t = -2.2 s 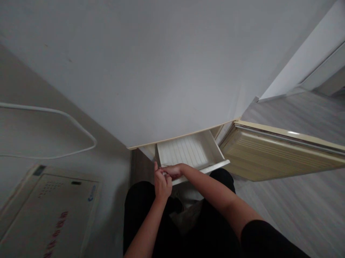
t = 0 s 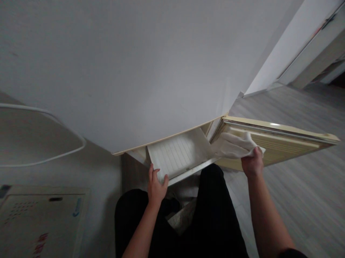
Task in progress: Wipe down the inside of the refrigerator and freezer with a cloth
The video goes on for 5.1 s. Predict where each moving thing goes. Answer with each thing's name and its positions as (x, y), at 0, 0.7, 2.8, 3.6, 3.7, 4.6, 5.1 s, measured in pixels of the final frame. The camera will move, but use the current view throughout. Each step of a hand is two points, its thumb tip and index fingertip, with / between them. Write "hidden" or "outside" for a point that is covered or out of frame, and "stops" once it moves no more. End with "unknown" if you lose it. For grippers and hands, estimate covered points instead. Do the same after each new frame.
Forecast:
white cloth: (236, 145) (204, 136) hidden hidden (194, 164) (184, 170) (178, 174)
right hand: (254, 148)/(246, 144) (206, 148)/(198, 142) unknown

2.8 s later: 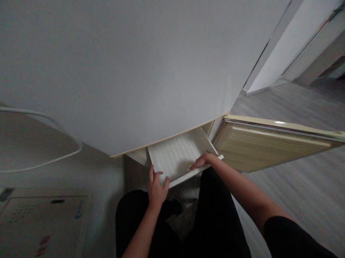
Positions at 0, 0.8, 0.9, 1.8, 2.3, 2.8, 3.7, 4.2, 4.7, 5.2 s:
white cloth: hidden hidden (196, 165) (185, 172) (179, 176) (200, 156) (195, 172) (175, 177) (169, 186) (208, 159)
left hand: (166, 177)/(164, 174) (166, 177)/(161, 171) (166, 176)/(161, 171) (166, 176)/(162, 171) (163, 176)/(162, 173) (166, 176)/(163, 174) (162, 188)/(161, 181) (152, 183)/(156, 175) (147, 186)/(157, 178) (174, 193)/(182, 189)

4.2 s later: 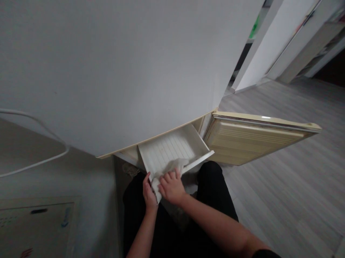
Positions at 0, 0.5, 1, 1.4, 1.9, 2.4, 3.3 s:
white cloth: (168, 176) (163, 184) (200, 155) (219, 152) (201, 156) (192, 160) (183, 164)
white plastic freezer drawer: (172, 153) (172, 153) (172, 153) (175, 152) (170, 141) stops
left hand: (144, 183)/(149, 175) (139, 186)/(150, 177) (168, 191)/(176, 186) (164, 170)/(172, 167) (164, 139)/(164, 139) (188, 158)/(185, 155) (185, 176)/(187, 175)
right hand: (158, 187)/(160, 180) (155, 192)/(159, 177) (202, 154)/(199, 152) (228, 155)/(220, 155) (210, 150)/(206, 156) unknown

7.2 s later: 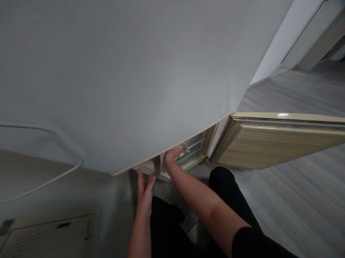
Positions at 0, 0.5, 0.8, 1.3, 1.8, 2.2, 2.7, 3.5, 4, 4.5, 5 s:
white cloth: hidden hidden hidden (209, 177) (209, 174) (216, 172) (214, 170) (193, 195) (188, 180) (185, 171) (183, 164)
white plastic freezer drawer: (190, 149) (190, 149) (190, 149) (188, 152) (192, 162) stops
left hand: (154, 176)/(137, 169) (153, 177)/(137, 169) (170, 176)/(164, 169) (179, 152)/(181, 151) (195, 175)/(196, 175) (199, 184)/(198, 183) (205, 192)/(200, 190) (212, 197)/(214, 185) (192, 193)/(188, 184) (188, 201)/(184, 192) (188, 204)/(182, 193)

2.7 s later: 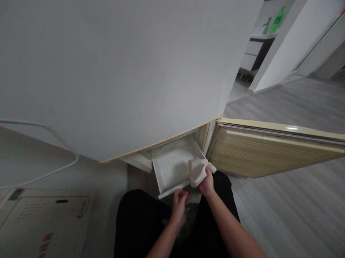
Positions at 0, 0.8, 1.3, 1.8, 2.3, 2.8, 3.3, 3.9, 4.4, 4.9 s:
white cloth: (199, 171) (172, 192) (173, 178) (174, 169) (175, 163) (179, 163) (180, 164) (176, 165) (178, 166) (185, 158)
left hand: (188, 191)/(184, 189) (189, 196)/(193, 184) (173, 190)/(173, 181) (173, 198)/(171, 189) (172, 200)/(170, 190) (173, 200)/(170, 189) (174, 194)/(170, 188) (174, 195)/(170, 187) (174, 198)/(170, 188) (175, 198)/(170, 188)
right hand: (203, 166)/(199, 164) (178, 187)/(180, 187) unknown

